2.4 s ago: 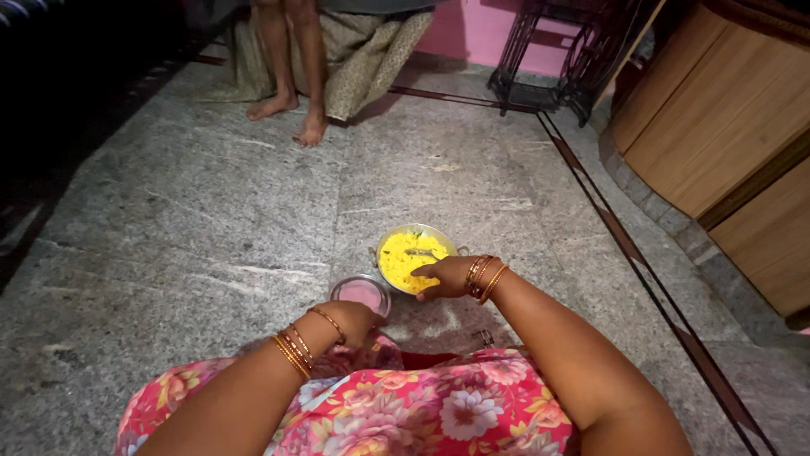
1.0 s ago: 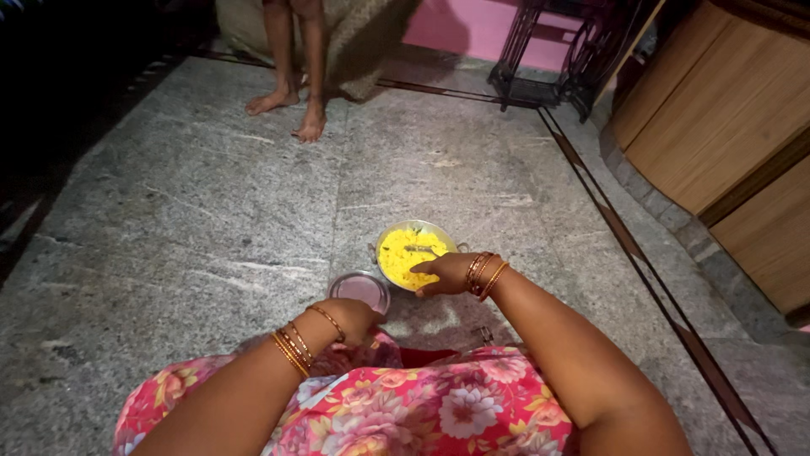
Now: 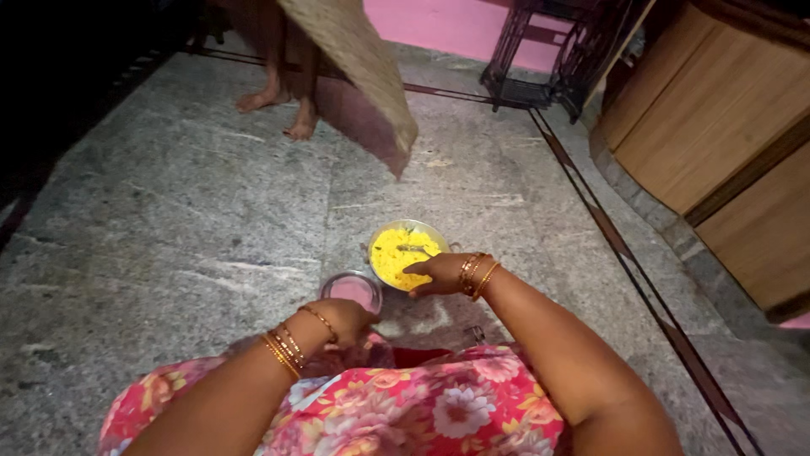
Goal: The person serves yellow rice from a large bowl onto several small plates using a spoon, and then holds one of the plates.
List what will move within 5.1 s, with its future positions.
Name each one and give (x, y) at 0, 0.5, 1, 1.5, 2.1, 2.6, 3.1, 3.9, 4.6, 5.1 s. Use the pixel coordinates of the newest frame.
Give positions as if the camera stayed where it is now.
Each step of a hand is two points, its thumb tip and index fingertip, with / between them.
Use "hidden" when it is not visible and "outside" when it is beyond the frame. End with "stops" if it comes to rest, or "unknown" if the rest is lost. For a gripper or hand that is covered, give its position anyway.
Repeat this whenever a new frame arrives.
left hand: (361, 341)/(377, 323) (359, 353)/(373, 329) (356, 349)/(371, 328) (359, 350)/(378, 335) (362, 345)/(382, 337) (374, 328)/(378, 316) (355, 287)/(378, 264) (380, 282)/(383, 275) (363, 278)/(372, 259) (352, 266)/(358, 251)
right hand: (412, 299)/(405, 272) (414, 299)/(404, 275) (403, 309)/(397, 281) (398, 311)/(391, 280) (394, 314)/(388, 282) (396, 313)/(392, 281) (397, 313)/(391, 280) (399, 311)/(388, 281) (386, 298)/(381, 285) (384, 307)/(382, 290)

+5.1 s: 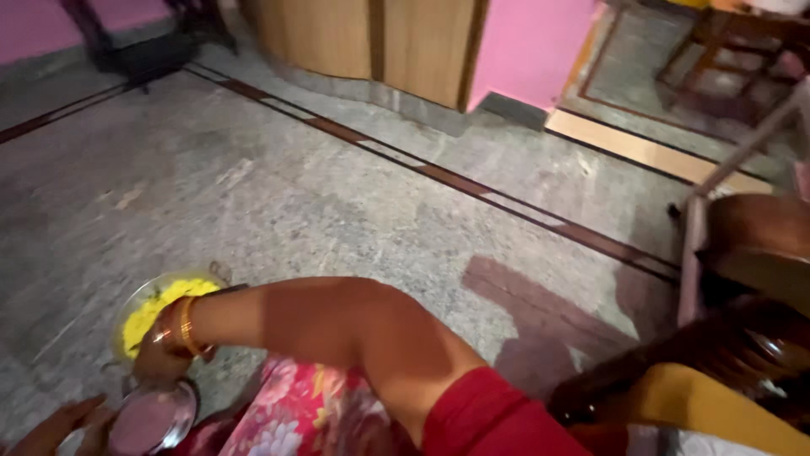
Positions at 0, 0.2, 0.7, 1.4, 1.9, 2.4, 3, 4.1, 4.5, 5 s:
left hand: (106, 396)/(98, 376) (108, 401)/(102, 392) outside outside outside outside outside outside outside unknown
right hand: (174, 397)/(162, 382) (175, 394)/(138, 378) (103, 399)/outside (5, 409)/outside (22, 435)/outside (72, 449)/outside (179, 427)/(137, 427) (181, 423)/(142, 426) (196, 414)/(148, 430) (201, 432)/(165, 427)

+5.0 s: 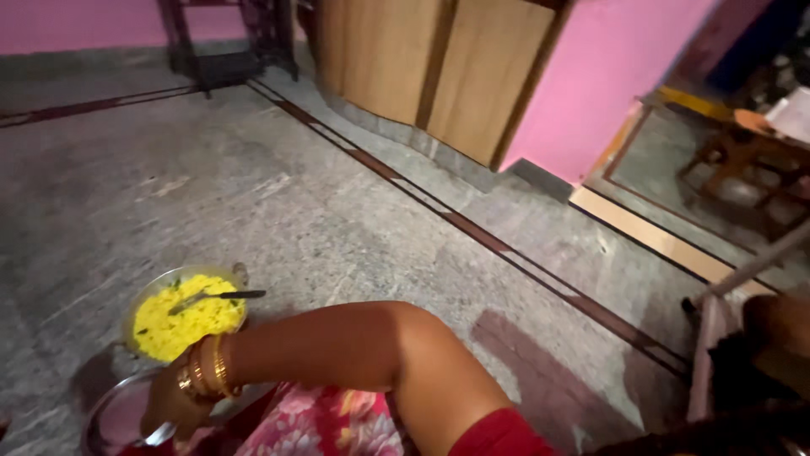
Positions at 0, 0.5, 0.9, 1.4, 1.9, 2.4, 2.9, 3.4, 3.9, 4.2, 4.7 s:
right hand: (182, 449)/(147, 437) (185, 449)/(146, 440) (185, 442)/(135, 446) (176, 442)/(123, 449) (137, 380)/(117, 369) (105, 337)/(76, 305) (115, 361)/(97, 318) outside (174, 452)/(130, 454) (176, 450)/(129, 451) (122, 449)/(95, 433)

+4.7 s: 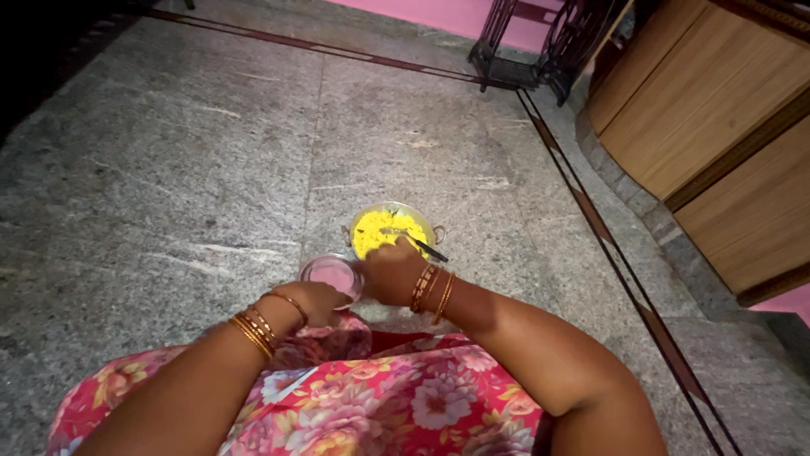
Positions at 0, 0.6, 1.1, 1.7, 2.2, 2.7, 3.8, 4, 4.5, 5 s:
large round steel plate: hidden hidden hidden hidden hidden hidden (787, 124) (787, 124) (787, 124) (535, 250)
left hand: (339, 327)/(351, 305) (362, 297)/(380, 268) (366, 280)/(387, 253) (371, 279)/(387, 254) (370, 303)/(380, 285) (324, 370)/(321, 359) (409, 363)/(407, 350) (422, 362)/(421, 349) (451, 344)/(447, 332) (454, 309)/(453, 298)
right hand: (361, 302)/(351, 280) (291, 361)/(259, 313) (327, 306)/(303, 235) (319, 334)/(285, 280) (355, 294)/(337, 242) (367, 237)/(365, 194) (445, 258)/(434, 234) (462, 278)/(462, 253) (463, 300)/(461, 280) (493, 286)/(499, 285)

